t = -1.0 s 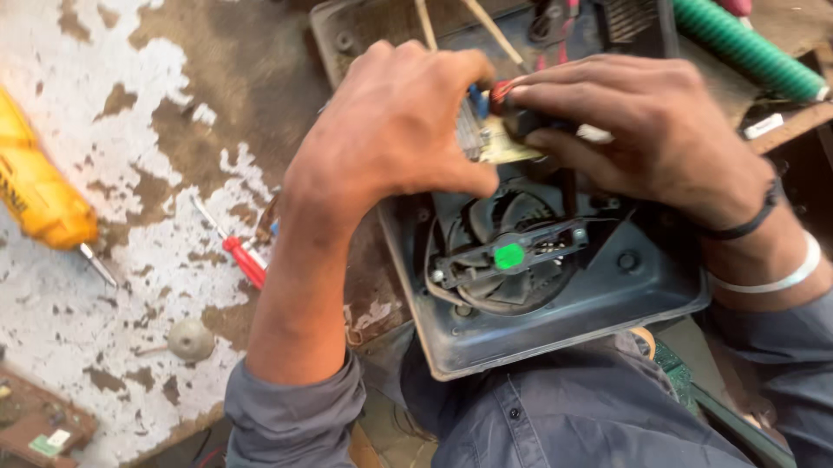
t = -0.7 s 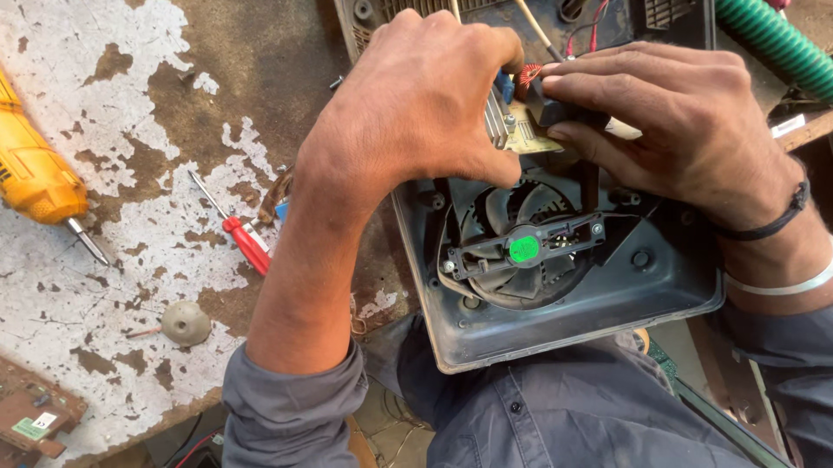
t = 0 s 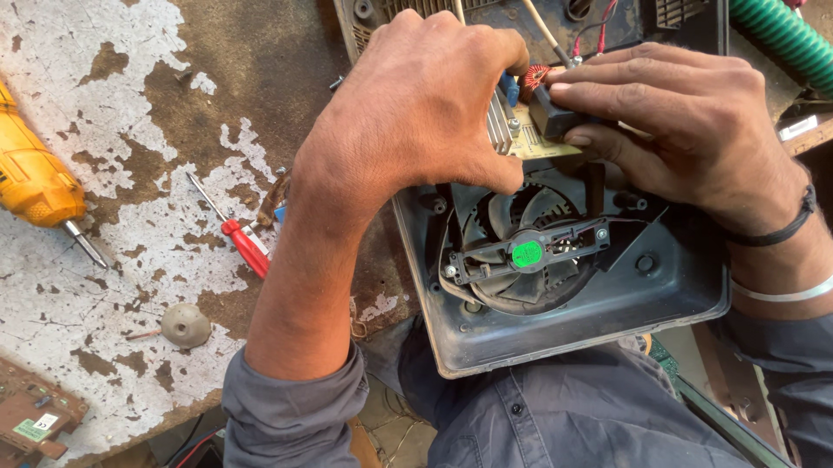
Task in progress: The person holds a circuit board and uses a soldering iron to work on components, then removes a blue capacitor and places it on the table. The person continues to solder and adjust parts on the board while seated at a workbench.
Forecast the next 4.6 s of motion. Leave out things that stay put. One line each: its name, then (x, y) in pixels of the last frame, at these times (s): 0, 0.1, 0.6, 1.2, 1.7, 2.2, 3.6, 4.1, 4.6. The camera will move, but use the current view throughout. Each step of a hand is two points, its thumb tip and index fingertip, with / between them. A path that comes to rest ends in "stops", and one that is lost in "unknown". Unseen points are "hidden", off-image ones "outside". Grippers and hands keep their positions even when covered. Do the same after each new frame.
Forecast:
circuit board with coil and heatsink: (536, 117) (538, 116) (547, 109) (549, 103) (547, 109) (541, 108) (535, 38) (536, 48) (545, 47)
left hand: (505, 157)/(498, 81) (505, 157)/(495, 82) (497, 159)/(487, 91) (500, 161)/(506, 72) (505, 162)/(504, 77) (499, 163)/(489, 86) (502, 59)/(524, 4) (505, 58)/(498, 20) (506, 52)/(499, 16)
right hand: (569, 138)/(561, 90) (567, 140)/(561, 89) (577, 131)/(567, 98) (569, 133)/(570, 95) (564, 151)/(563, 99) (564, 154)/(559, 106) (579, 60)/(579, 27) (569, 60)/(582, 39) (552, 74)/(571, 27)

